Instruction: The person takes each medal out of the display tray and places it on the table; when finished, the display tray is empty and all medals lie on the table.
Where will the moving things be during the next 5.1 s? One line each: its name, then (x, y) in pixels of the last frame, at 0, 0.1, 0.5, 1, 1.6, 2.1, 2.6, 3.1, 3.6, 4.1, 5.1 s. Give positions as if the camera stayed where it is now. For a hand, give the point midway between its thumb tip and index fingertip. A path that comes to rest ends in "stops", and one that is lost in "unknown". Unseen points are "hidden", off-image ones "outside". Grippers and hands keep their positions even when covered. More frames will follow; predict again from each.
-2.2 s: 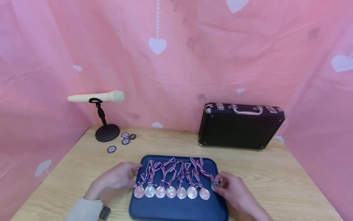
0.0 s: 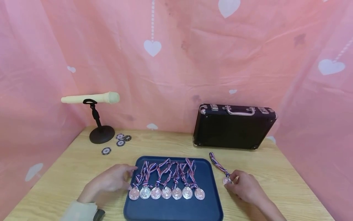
medal with striped ribbon: (200, 194) (200, 194) (200, 194) (200, 193) (202, 192) (203, 190) (205, 182) (214, 163) (239, 151) (239, 178) (238, 182)
right hand: (233, 184) (233, 184) (229, 182) (205, 194) (207, 193) (207, 190) (210, 183) (218, 163) (242, 152) (243, 176) (243, 182)

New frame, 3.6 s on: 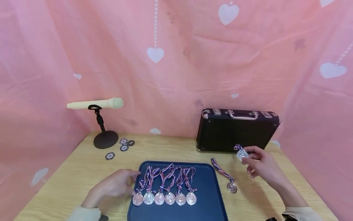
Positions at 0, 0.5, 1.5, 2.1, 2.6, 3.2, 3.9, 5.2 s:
medal with striped ribbon: (243, 155) (243, 182) (243, 187) stops
medal with striped ribbon: (191, 199) (191, 199) (191, 199) (191, 199) (191, 199) (191, 197) (201, 192) (207, 184)
right hand: (246, 156) (248, 181) (248, 187) (250, 182) (216, 185) (197, 198) (207, 193) (211, 183)

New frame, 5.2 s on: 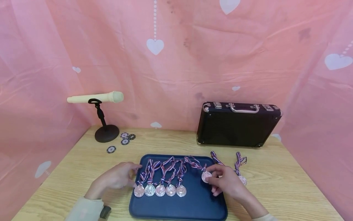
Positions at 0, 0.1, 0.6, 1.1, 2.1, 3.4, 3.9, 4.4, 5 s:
medal with striped ribbon: (207, 177) (207, 176) (224, 167) (256, 162) (252, 179) stops
right hand: (211, 176) (212, 175) (228, 167) (261, 163) (258, 179) (257, 174) (202, 183) (188, 190) (192, 189)

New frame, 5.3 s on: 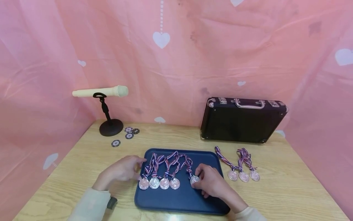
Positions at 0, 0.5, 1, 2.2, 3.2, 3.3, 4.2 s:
medal with striped ribbon: (195, 181) (198, 179) (203, 174) (265, 162) (265, 176) stops
right hand: (199, 182) (200, 179) (205, 172) (266, 161) (271, 175) (270, 176) (265, 170)

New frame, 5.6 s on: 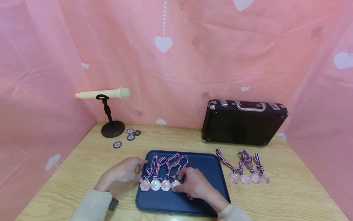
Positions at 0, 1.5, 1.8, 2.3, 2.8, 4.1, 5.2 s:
medal with striped ribbon: (176, 185) (200, 175) (213, 167) (242, 164) (272, 165) (275, 178) (273, 181)
right hand: (182, 187) (201, 173) (213, 165) (245, 162) (275, 164) (280, 177) (267, 167)

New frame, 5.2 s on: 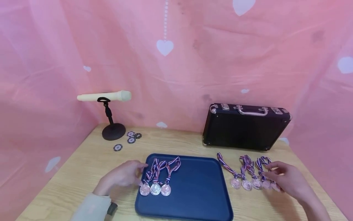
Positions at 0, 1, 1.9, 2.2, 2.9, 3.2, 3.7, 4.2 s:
medal with striped ribbon: (166, 190) (166, 190) (171, 188) (173, 188) (178, 186) (180, 184) (185, 180) (194, 175)
right hand: (269, 172) (177, 186) (176, 190) (178, 189) (181, 187) (181, 184) (186, 178) (195, 173)

